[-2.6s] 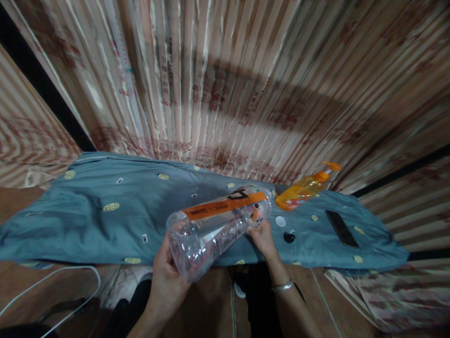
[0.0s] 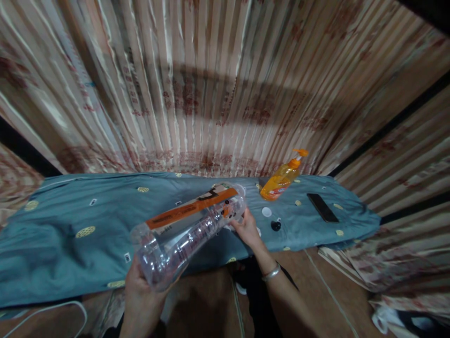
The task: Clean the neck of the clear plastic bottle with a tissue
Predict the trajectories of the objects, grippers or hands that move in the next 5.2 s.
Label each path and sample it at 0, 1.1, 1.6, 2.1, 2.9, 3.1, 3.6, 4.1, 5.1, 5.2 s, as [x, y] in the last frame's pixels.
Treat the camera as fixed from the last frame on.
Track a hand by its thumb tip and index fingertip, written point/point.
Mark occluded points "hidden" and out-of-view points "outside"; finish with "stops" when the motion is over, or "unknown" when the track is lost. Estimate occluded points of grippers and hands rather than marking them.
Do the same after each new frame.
large clear plastic bottle with orange label: [188, 232] [186, 230] [185, 228] [183, 230] [183, 228] [184, 227] [185, 222] stops
left hand: [183, 257]/[160, 247] [181, 253]/[159, 246] [180, 254]/[159, 244] [180, 256]/[157, 247] [180, 256]/[157, 246] [182, 255]/[155, 241] [183, 250]/[156, 233] [188, 252]/[163, 231] [186, 253]/[162, 236] [187, 252]/[162, 236]

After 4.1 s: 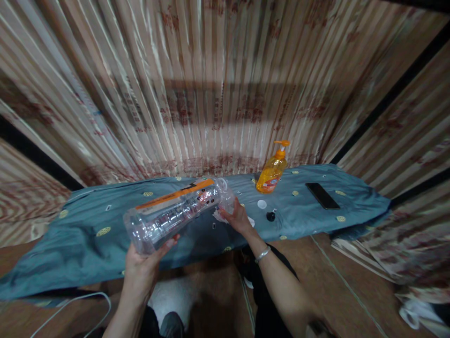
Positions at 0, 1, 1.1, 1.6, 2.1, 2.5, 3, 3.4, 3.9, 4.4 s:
left hand: [175, 236]/[158, 223] [174, 237]/[157, 226] [175, 236]/[157, 226] [176, 236]/[157, 224] [176, 236]/[154, 214] [176, 235]/[156, 215] [175, 234]/[153, 215] [175, 234]/[154, 219] stops

